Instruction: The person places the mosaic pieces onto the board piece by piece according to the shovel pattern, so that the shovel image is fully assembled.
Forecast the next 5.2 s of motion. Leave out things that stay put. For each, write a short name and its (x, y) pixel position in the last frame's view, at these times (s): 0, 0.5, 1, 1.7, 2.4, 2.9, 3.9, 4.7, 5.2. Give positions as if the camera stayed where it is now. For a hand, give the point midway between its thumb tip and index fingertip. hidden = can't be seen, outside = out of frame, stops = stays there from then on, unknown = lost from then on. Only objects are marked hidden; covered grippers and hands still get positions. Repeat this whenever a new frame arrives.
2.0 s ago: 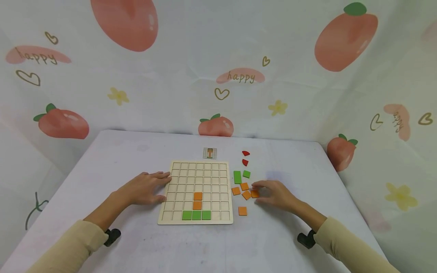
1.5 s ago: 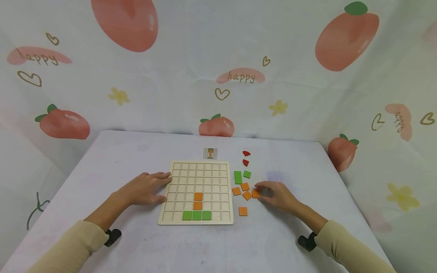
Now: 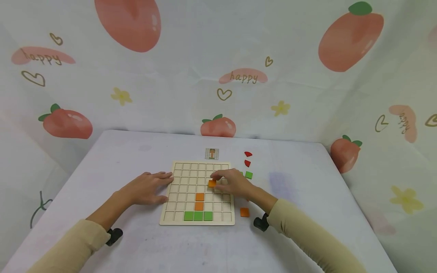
orange square tile: (212, 184) (203, 187) (201, 188) stops
orange square tile: hidden hidden hidden hidden hidden (248, 197) (250, 197) (240, 190) (220, 180)
right hand: (210, 184) (200, 186) (198, 188) (199, 187) (236, 190) (248, 195) (249, 196) (238, 191) (218, 179)

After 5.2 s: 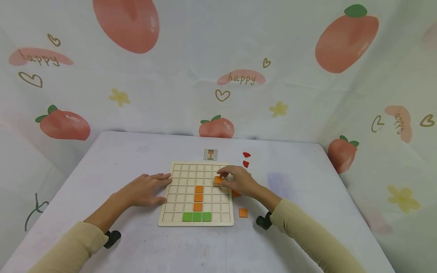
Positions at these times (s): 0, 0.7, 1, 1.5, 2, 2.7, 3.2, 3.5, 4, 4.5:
orange square tile: (218, 180) (202, 181) stops
orange square tile: (243, 213) (243, 213) (243, 213) (243, 213) (243, 213) (243, 213) (243, 212) (243, 212) (235, 199) (213, 183)
right hand: (216, 180) (199, 181) (197, 181) (199, 180) (209, 185) (232, 205) (242, 214) (242, 213) (234, 200) (212, 183)

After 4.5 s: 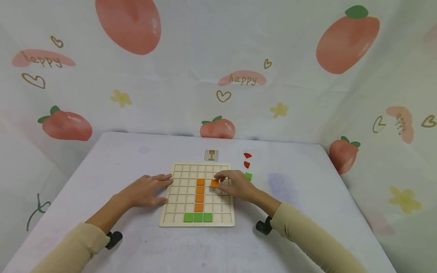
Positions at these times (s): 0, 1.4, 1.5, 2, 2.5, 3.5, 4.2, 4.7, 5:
orange square tile: (214, 184) (202, 174) stops
orange square tile: hidden hidden hidden hidden hidden (246, 188) (246, 188) (241, 183) (230, 180)
right hand: (213, 184) (199, 174) (199, 174) (199, 174) (219, 177) (245, 189) (245, 189) (240, 184) (229, 181)

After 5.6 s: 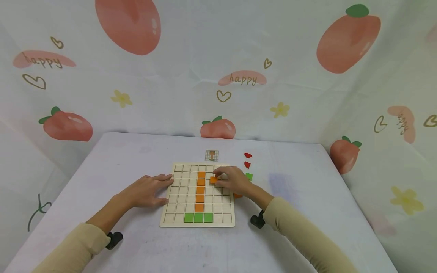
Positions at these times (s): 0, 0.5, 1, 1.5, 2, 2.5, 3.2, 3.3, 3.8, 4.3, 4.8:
orange square tile: (238, 196) hidden hidden hidden (238, 193) (238, 193) (238, 193) (238, 192) (223, 185) (205, 181) (195, 180)
right hand: (211, 180) (207, 182) (207, 182) (226, 191) (239, 195) (238, 194) (237, 194) (237, 193) (221, 186) (204, 181) (192, 180)

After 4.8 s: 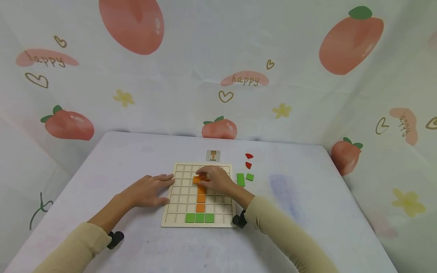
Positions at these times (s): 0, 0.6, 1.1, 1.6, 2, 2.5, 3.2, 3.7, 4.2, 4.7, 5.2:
green square tile: (241, 183) (241, 183) (241, 183) (241, 183) (241, 183) (241, 183) (241, 185) (237, 184) (233, 177) (218, 172) (211, 175)
right hand: (194, 180) (192, 182) (192, 182) (200, 183) (225, 185) (240, 185) (241, 187) (236, 185) (232, 177) (216, 172) (209, 175)

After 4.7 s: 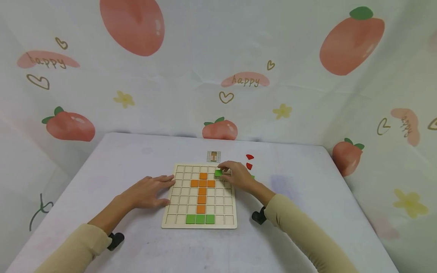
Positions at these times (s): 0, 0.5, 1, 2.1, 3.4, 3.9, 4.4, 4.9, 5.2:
green square tile: hidden hidden hidden (241, 177) (224, 169) (208, 171) (206, 170) stops
right hand: (217, 173) (210, 176) (209, 176) (238, 177) (223, 167) (205, 169) stops

